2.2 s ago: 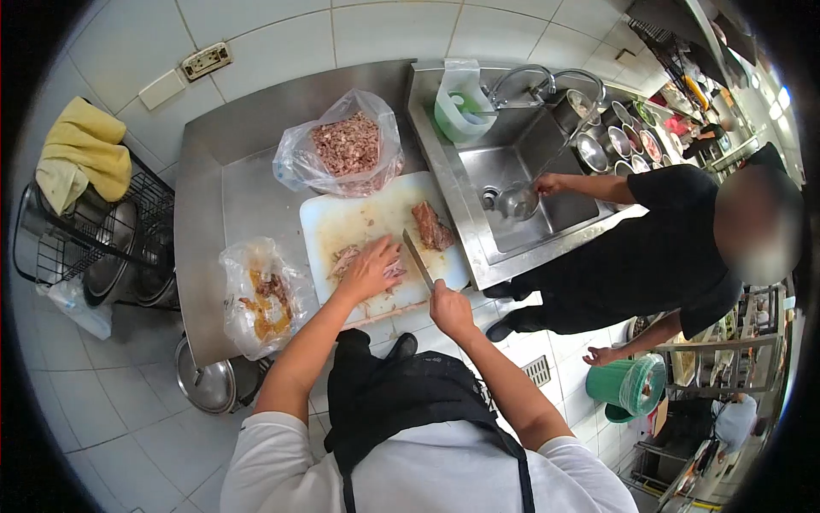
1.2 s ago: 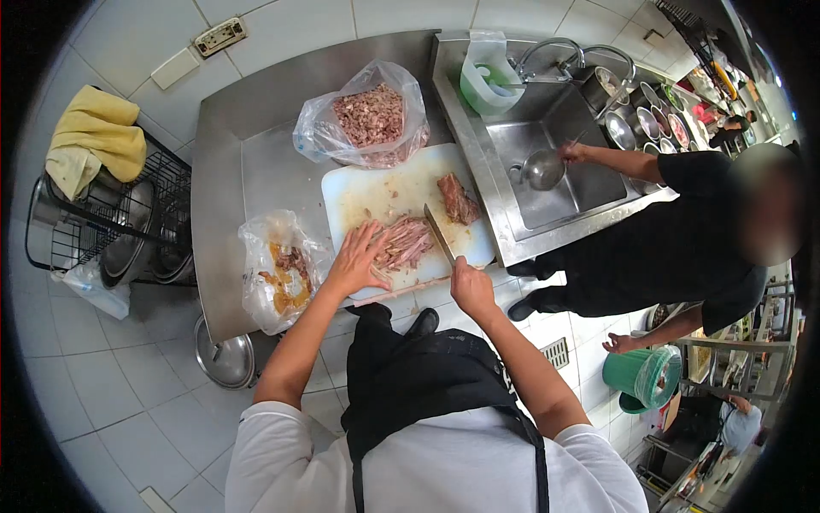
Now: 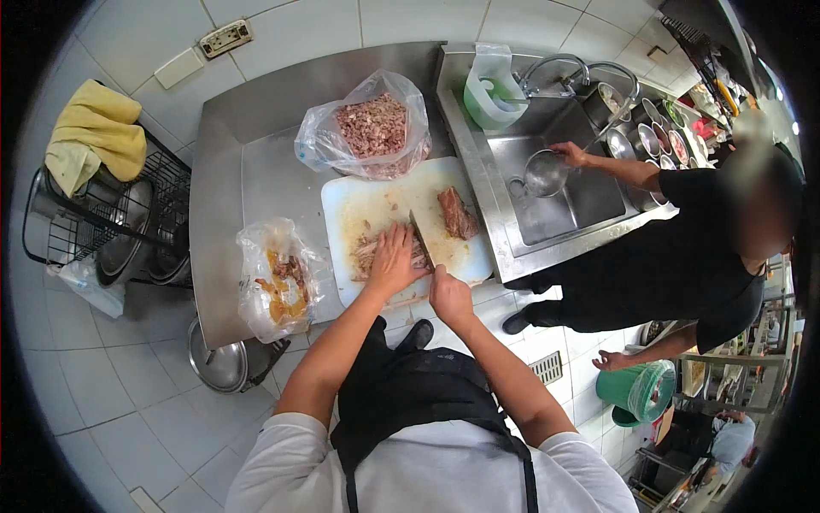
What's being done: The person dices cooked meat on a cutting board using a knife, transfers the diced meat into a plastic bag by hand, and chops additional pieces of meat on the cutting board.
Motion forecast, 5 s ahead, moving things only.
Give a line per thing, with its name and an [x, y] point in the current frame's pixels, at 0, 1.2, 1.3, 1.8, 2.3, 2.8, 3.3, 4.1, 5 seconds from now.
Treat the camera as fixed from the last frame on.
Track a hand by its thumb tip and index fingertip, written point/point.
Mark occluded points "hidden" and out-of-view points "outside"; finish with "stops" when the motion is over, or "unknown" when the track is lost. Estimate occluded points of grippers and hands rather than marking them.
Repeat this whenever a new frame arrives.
kitchen knife: [424, 245] [423, 246] [415, 229] [435, 259] [428, 258] [417, 238] [431, 256] [424, 258] [423, 260]
left hand: [426, 269]/[409, 226] [418, 260]/[409, 235] [417, 258]/[409, 233] [413, 258]/[403, 232] stops
right hand: [438, 278]/[443, 278] [439, 278]/[441, 274] [429, 260]/[432, 256] [452, 292]/[457, 290] [447, 292]/[449, 288] [431, 270]/[434, 265] [450, 290]/[454, 286] [439, 288]/[441, 282] [441, 292]/[444, 291]

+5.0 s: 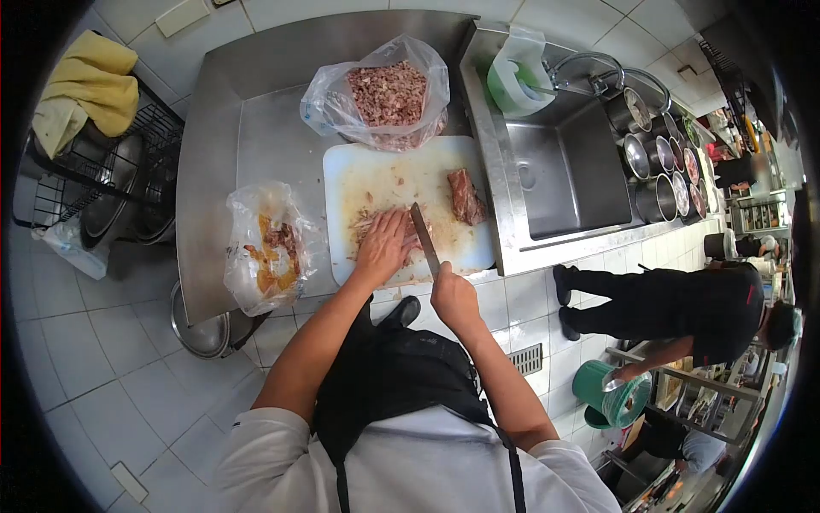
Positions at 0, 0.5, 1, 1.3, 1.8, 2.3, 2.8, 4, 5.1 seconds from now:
kitchen knife: [427, 244] [424, 244] [435, 248] [425, 246] [420, 239] [435, 255] [421, 245] [435, 260] [413, 240]
right hand: [442, 279]/[446, 278] [436, 278]/[440, 273] [453, 286]/[457, 285] [437, 282]/[442, 282] [430, 274]/[435, 268] [450, 291]/[456, 292] [434, 283]/[439, 282] [443, 295]/[451, 297] [425, 278]/[429, 272]

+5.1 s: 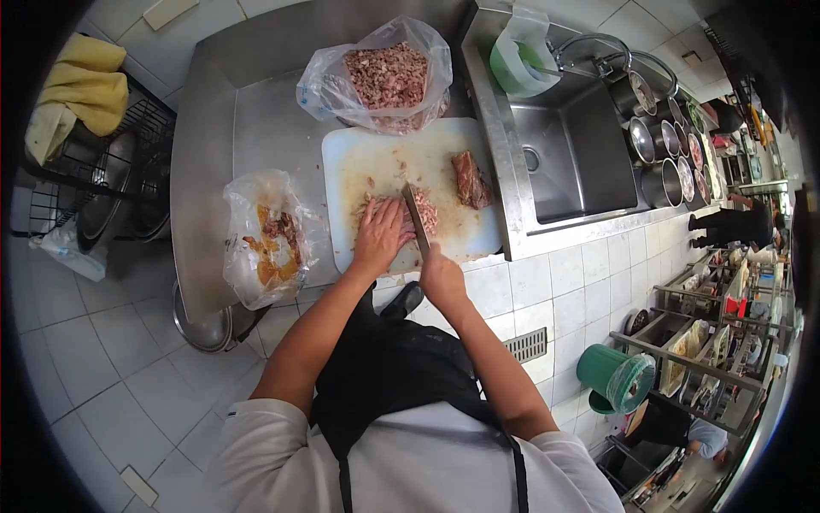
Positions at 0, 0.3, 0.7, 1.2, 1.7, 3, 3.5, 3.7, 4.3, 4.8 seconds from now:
kitchen knife: [418, 226] [435, 264] [422, 235] [409, 210] [435, 267] [416, 239] [426, 236] [416, 235] [401, 202] [421, 188]
right hand: [431, 265]/[435, 258] [454, 295]/[458, 294] [438, 270]/[443, 270] [422, 245]/[425, 239] [455, 299]/[459, 296] [429, 276]/[433, 273] [438, 273]/[445, 275] [430, 272]/[436, 274] [411, 237]/[417, 232] [427, 223]/[437, 226]

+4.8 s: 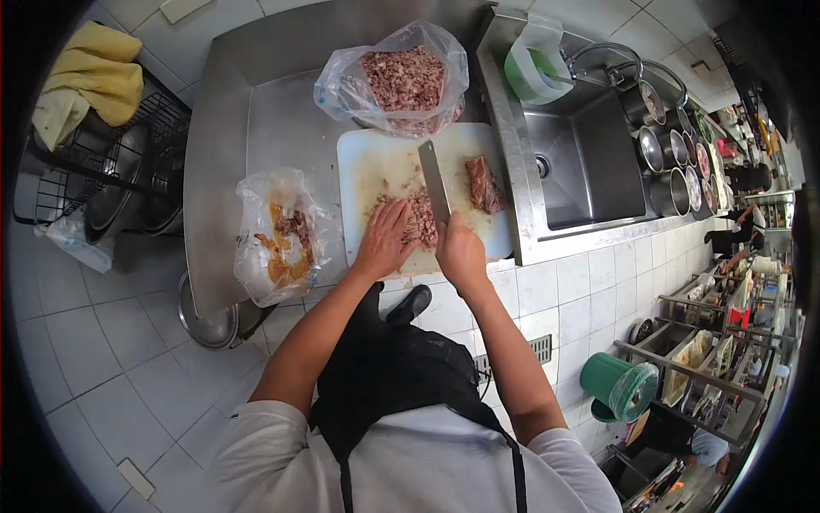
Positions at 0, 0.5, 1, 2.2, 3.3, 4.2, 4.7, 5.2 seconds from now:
kitchen knife: [437, 191] [427, 238] [418, 231] [423, 232] [421, 239] [410, 191] [436, 232] [425, 234]
left hand: [416, 239]/[408, 204] [412, 237]/[404, 206] [410, 235]/[404, 206] [408, 246]/[398, 203] [408, 241]/[398, 206] [409, 254]/[404, 211] [402, 250]/[397, 211] [408, 247]/[397, 210]
right hand: [441, 226]/[451, 229] [436, 273]/[445, 277] [432, 270]/[436, 269] [432, 266]/[441, 269] [432, 274]/[440, 278] [420, 223]/[429, 220] [440, 265]/[450, 268] [436, 270]/[445, 274]

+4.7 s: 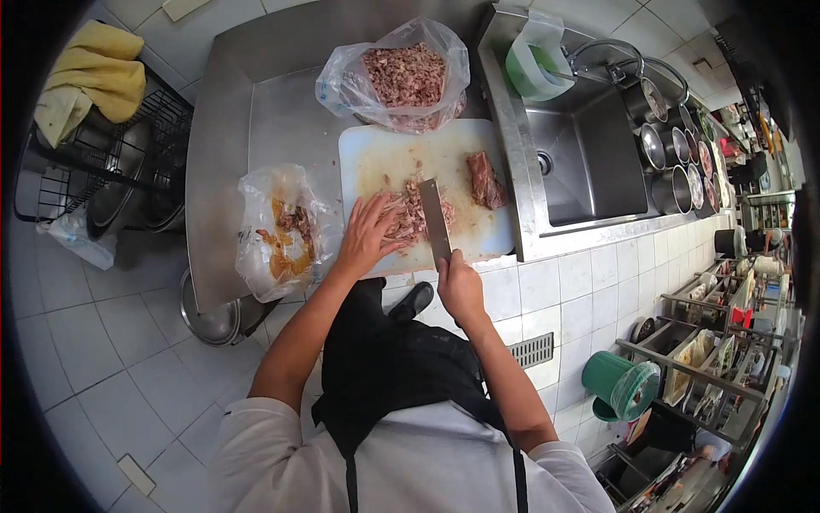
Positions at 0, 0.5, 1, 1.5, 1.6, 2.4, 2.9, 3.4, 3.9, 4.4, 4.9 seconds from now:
kitchen knife: [437, 227] [426, 230] [416, 231] [404, 199] [402, 189] [418, 230] [411, 230] [405, 206] [427, 236] [409, 232] [408, 227]
bunch of sliced cooked meat: [410, 219] [413, 215] [420, 215] stops
left hand: [403, 245]/[398, 206] [410, 242]/[398, 205] [404, 227]/[396, 196] [401, 230]/[399, 203] [402, 232]/[398, 203] [405, 237]/[394, 201] [403, 232]/[396, 204] [401, 229]/[397, 203] [404, 235]/[395, 204] [399, 230]/[388, 201] [397, 230]/[392, 203]
right hand: [441, 261]/[451, 264] [437, 266]/[446, 269] [429, 265]/[434, 269] [411, 236]/[421, 233] [407, 225]/[417, 222] [429, 267]/[438, 269] [425, 273]/[428, 270] [412, 240]/[420, 237] [440, 277]/[449, 277] [419, 263]/[429, 268] [415, 259]/[424, 261]

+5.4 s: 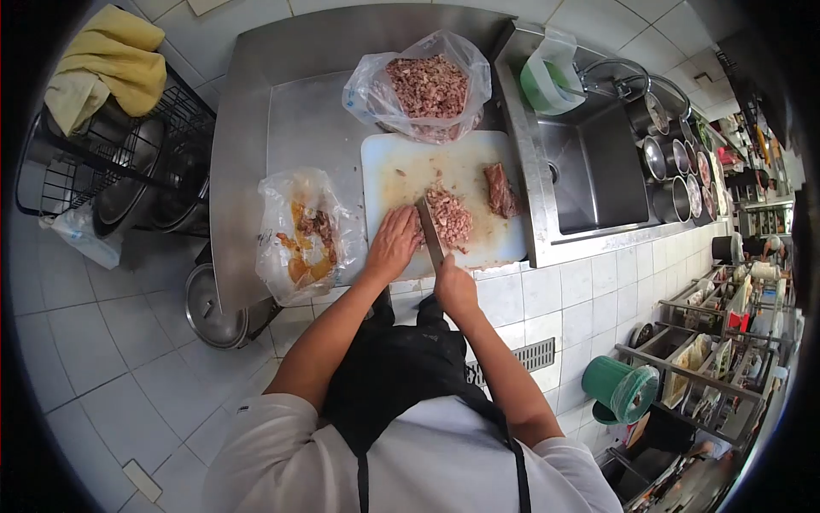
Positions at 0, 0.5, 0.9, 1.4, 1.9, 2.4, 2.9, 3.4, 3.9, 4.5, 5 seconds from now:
kitchen knife: [430, 236] [429, 237] [423, 224] [435, 253] [429, 241] [422, 226] [430, 245] [426, 240] [410, 204] [428, 240] [419, 240]
right hand: [441, 270]/[447, 268] [442, 270]/[447, 273] [433, 255]/[439, 254] [445, 280]/[454, 282] [440, 271]/[447, 275] [432, 257]/[439, 257] [441, 276]/[449, 277] [437, 271]/[444, 275] [417, 235]/[426, 237] [438, 274]/[448, 277] [433, 272]/[439, 275]

